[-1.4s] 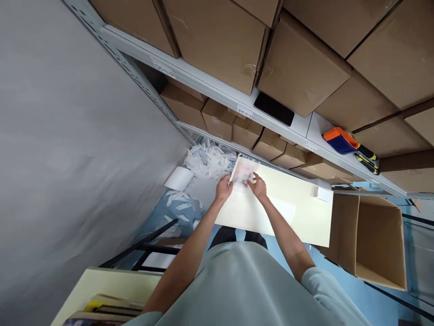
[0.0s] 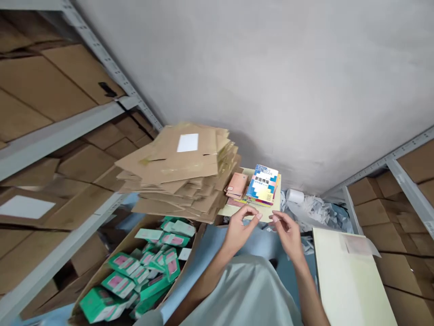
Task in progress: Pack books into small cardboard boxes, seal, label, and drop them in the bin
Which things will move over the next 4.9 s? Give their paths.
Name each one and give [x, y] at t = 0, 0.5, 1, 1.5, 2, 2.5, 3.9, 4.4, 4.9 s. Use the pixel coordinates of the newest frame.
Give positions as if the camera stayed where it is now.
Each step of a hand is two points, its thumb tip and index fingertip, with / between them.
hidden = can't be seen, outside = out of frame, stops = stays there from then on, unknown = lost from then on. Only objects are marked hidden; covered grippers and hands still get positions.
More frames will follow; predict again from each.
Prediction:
small cardboard box with white label: [183, 154] [183, 154] [186, 168] [242, 180] [312, 251] [370, 290] [358, 296] [365, 295] [372, 297]
left hand: [261, 213]/[257, 217] [162, 201]/[168, 207] [153, 194]/[173, 192] [227, 203]/[232, 203] [323, 237]/[315, 232] [407, 288]/[387, 275] unknown
right hand: [274, 217]/[270, 214] [201, 174]/[211, 177] [186, 176]/[198, 187] [275, 216]/[281, 215] [391, 303]/[385, 298] outside outside outside outside

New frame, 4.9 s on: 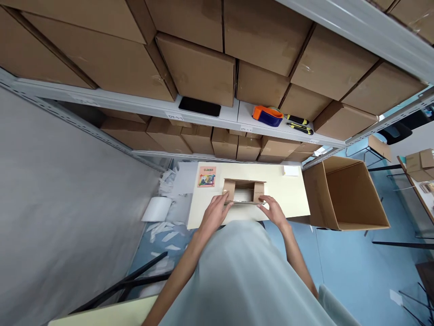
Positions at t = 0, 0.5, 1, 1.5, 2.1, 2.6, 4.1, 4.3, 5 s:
left hand: [232, 203]/[232, 191] [229, 195]/[232, 185] [227, 189]/[228, 189] [228, 183]/[229, 182] [228, 185]/[228, 185] [228, 188]/[228, 187] [232, 184]/[227, 188] stops
right hand: [258, 204]/[258, 198] [262, 196]/[261, 188] [262, 191]/[259, 192] [262, 185]/[260, 186] [262, 187]/[260, 188] [262, 189]/[260, 189] [259, 182]/[258, 186] [259, 181]/[258, 186] [260, 179]/[260, 182]

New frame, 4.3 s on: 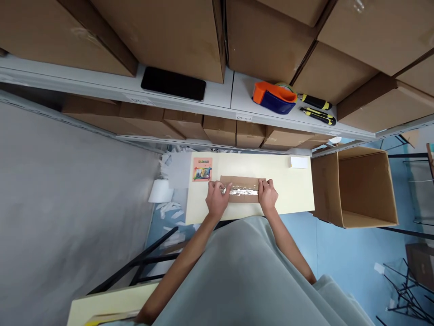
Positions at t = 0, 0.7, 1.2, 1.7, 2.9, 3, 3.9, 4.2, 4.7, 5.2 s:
orange and blue tape dispenser: [275, 98] [275, 98] [268, 97] [264, 119] [249, 229] [251, 235] [252, 243] [254, 237] [241, 198] [254, 197]
left hand: [230, 184]/[224, 189] [227, 186]/[224, 190] [259, 120]/[261, 121] [250, 161]/[251, 158] [229, 249]/[232, 235] [233, 252]/[235, 246] [234, 236]/[235, 236] [220, 223]/[220, 222] [207, 196]/[208, 196] [206, 194]/[208, 194]
right hand: [261, 181]/[260, 185] [262, 180]/[263, 183] [273, 107]/[280, 93] [268, 136]/[271, 125] [244, 252]/[244, 236] [247, 254]/[246, 241] [248, 256]/[253, 251] [249, 250]/[259, 248] [230, 213]/[246, 209] [244, 210]/[261, 206]

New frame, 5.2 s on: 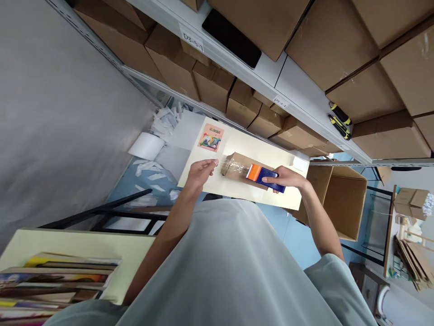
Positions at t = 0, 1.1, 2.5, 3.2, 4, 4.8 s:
small cardboard box with white label: [244, 170] [251, 172] [252, 170] [276, 187] [276, 187] [261, 177]
orange and blue tape dispenser: [264, 177] [272, 183] [286, 189] [309, 133] [312, 101] [312, 101]
left hand: [219, 160]/[218, 162] [238, 162]/[234, 157] [237, 161]/[235, 161] [297, 153]/[309, 143] [257, 158]/[258, 141] [246, 160]/[239, 155]
right hand: [260, 183]/[271, 186] [265, 188]/[274, 190] [278, 189]/[281, 189] [309, 145]/[310, 140] [309, 117]/[325, 105] [269, 171]/[273, 168]

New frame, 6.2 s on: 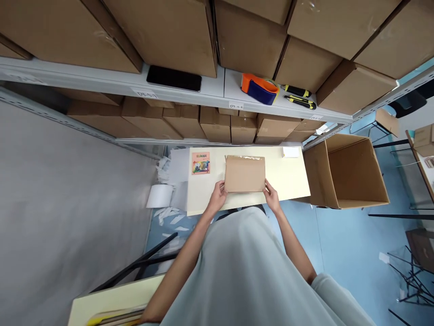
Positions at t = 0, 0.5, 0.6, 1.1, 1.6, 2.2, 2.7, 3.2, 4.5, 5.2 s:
pink book in translucent wrap: [201, 163] [201, 163] [201, 163] [201, 163] [201, 163] [201, 163] [201, 163] [201, 163] [203, 158] [234, 174]
small cardboard box with white label: [245, 174] [243, 179] [243, 180] [245, 173] [244, 185] stops
left hand: [229, 187]/[227, 180] [226, 175]/[225, 172] [226, 173]/[225, 171] [224, 183]/[225, 180] [223, 190]/[221, 190] [211, 182]/[209, 181] [188, 180]/[186, 179] unknown
right hand: [262, 187]/[264, 179] [260, 174]/[263, 172] [261, 174]/[264, 172] [269, 179]/[269, 178] [267, 183]/[267, 186] [271, 178]/[270, 177] [232, 162]/[232, 162] [212, 165]/[212, 166] unknown

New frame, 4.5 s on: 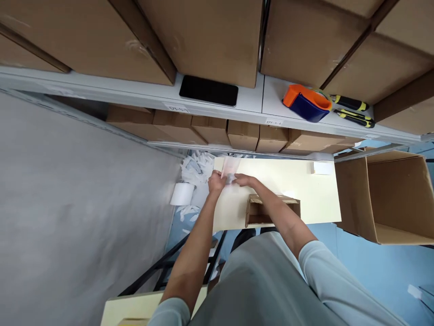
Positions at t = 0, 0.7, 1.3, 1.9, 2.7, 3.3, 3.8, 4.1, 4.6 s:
pink book in translucent wrap: [230, 169] [274, 212] [292, 229] [280, 222] [273, 212] stops
left hand: [226, 177]/[221, 175] [275, 224]/[265, 203] [290, 234]/[289, 213] [268, 223]/[278, 217] [261, 215]/[266, 217] [253, 217]/[249, 211] [252, 220]/[255, 208] [252, 222]/[254, 208] [262, 220]/[257, 204]

